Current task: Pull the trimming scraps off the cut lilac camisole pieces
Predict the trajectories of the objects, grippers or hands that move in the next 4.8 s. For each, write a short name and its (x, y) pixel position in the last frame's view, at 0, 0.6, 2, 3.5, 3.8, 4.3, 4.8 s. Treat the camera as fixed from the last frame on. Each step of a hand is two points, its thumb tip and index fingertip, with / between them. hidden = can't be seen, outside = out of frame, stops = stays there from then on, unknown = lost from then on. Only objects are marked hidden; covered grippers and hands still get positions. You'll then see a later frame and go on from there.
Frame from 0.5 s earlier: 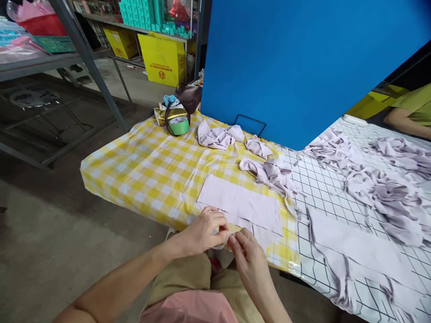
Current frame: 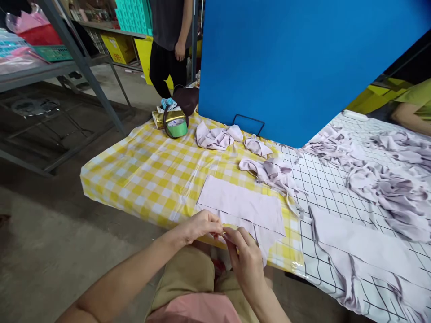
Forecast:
lilac camisole: (242, 208) (247, 204) (249, 203) (251, 205) (250, 206) (244, 207) (255, 209)
left hand: (223, 231)/(220, 238) (221, 212)/(224, 211) (223, 211)/(227, 208) (224, 206)/(223, 208) (219, 210)/(226, 209) (208, 181)/(205, 178) (214, 177)/(209, 177)
right hand: (231, 235)/(222, 232) (233, 213)/(228, 217) (232, 210)/(228, 213) (228, 208)/(227, 209) (216, 258)/(215, 245) (272, 223)/(269, 215) (279, 200)/(279, 204)

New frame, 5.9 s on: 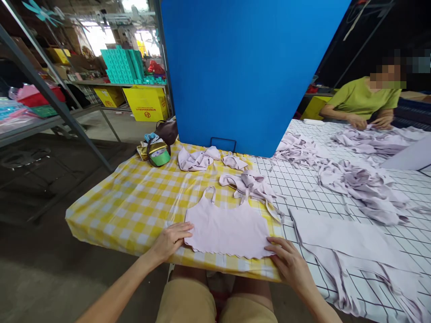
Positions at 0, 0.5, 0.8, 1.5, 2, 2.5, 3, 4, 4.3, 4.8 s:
lilac camisole: (228, 231) (314, 266) (429, 317) (351, 241) (371, 240) (343, 242) stops
lilac camisole: (249, 185) (249, 185) (249, 185) (249, 185) (253, 187) (243, 185) (233, 218) (216, 229) (210, 230) (216, 232)
left hand: (183, 236)/(194, 238) (234, 225)/(236, 226) (310, 253)/(299, 257) (296, 215)/(294, 221) (258, 188)/(260, 179) (234, 185)/(242, 194) (220, 218)/(217, 214) (195, 210)/(195, 214) (192, 205)/(195, 210) (208, 221)/(211, 217)
right hand: (273, 252)/(265, 251) (400, 273)/(385, 270) outside (388, 234)/(389, 244) (323, 205)/(318, 203) (245, 188)/(244, 189) (230, 236)/(226, 234) (238, 220)/(235, 214) (222, 220)/(223, 227) (232, 219)/(226, 213)

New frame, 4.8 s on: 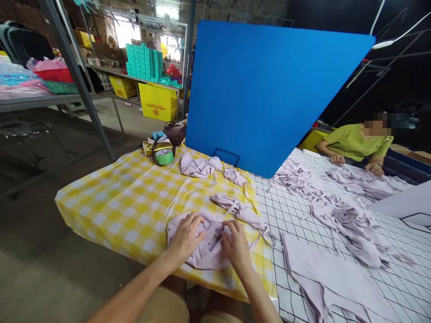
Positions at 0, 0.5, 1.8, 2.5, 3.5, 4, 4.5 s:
lilac camisole: (205, 242) (200, 249) (166, 208) (122, 240) (173, 215) (250, 274) (219, 261)
crumpled lilac camisole: (241, 210) (241, 210) (241, 210) (238, 201) (245, 201) stops
left hand: (200, 230)/(204, 226) (199, 229)/(208, 218) (165, 158)/(183, 157) (129, 165)/(147, 166) (154, 167)/(167, 163) (90, 184)/(93, 188) (166, 214)/(158, 219)
right hand: (224, 232)/(219, 225) (207, 224)/(202, 226) unknown

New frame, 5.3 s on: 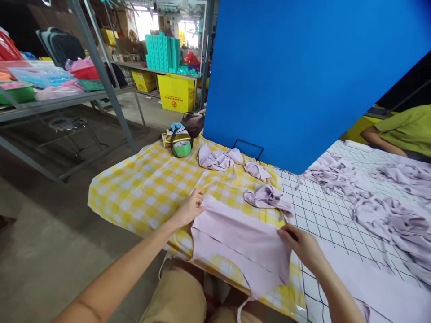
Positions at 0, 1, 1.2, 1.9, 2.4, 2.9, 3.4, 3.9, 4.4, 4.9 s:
lilac camisole: (241, 242) (234, 231) (236, 232) (233, 226) (231, 229) (232, 227) (232, 225) stops
left hand: (206, 209)/(205, 197) (202, 204)/(209, 196) (217, 213)/(223, 202) (256, 257)/(265, 242) (264, 282)/(265, 245) (264, 286)/(266, 245) (263, 285)/(265, 245) (283, 278)/(281, 282) (260, 263)/(255, 268) (250, 247)/(252, 245)
right hand: (277, 230)/(280, 237) (270, 243)/(272, 229) (271, 237)/(273, 223) (253, 303)/(245, 296) unknown

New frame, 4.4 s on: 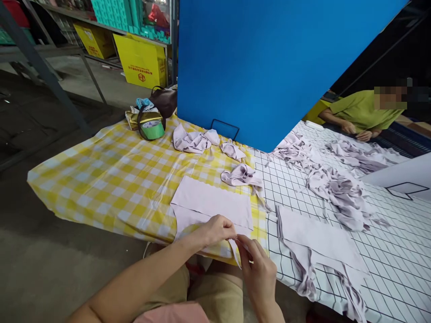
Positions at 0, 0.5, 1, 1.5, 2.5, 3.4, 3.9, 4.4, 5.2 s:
left hand: (235, 235)/(230, 240) (226, 222)/(228, 220) (227, 216)/(229, 216) (228, 215)/(227, 217) (213, 219)/(221, 211) (189, 216)/(196, 201) (189, 216)/(195, 201) (204, 228)/(206, 231) (201, 231)/(207, 230)
right hand: (240, 244)/(235, 238) (237, 219)/(233, 223) (235, 215)/(231, 221) (235, 213)/(231, 218) (235, 289)/(236, 279) (200, 304)/(192, 288) (243, 292)/(242, 285) (203, 235)/(207, 255) (200, 235)/(200, 248)

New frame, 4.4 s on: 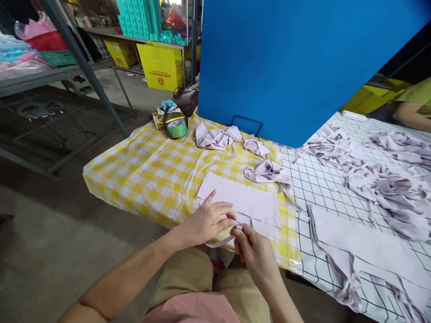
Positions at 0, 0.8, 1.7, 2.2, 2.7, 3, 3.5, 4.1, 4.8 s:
left hand: (234, 220)/(236, 224) (231, 224)/(235, 223) (234, 226)/(235, 229) (231, 224)/(231, 227) (230, 225)/(227, 230) (231, 231)/(230, 238) (231, 234)/(228, 240) (232, 232)/(225, 235) (235, 227)/(225, 230)
right hand: (233, 227)/(238, 248) (229, 227)/(230, 240) (233, 229)/(234, 243) (232, 232)/(232, 247) (235, 233)/(228, 236) (235, 230)/(232, 246) (232, 234)/(232, 248) (233, 234)/(231, 246) (254, 236)/(254, 238)

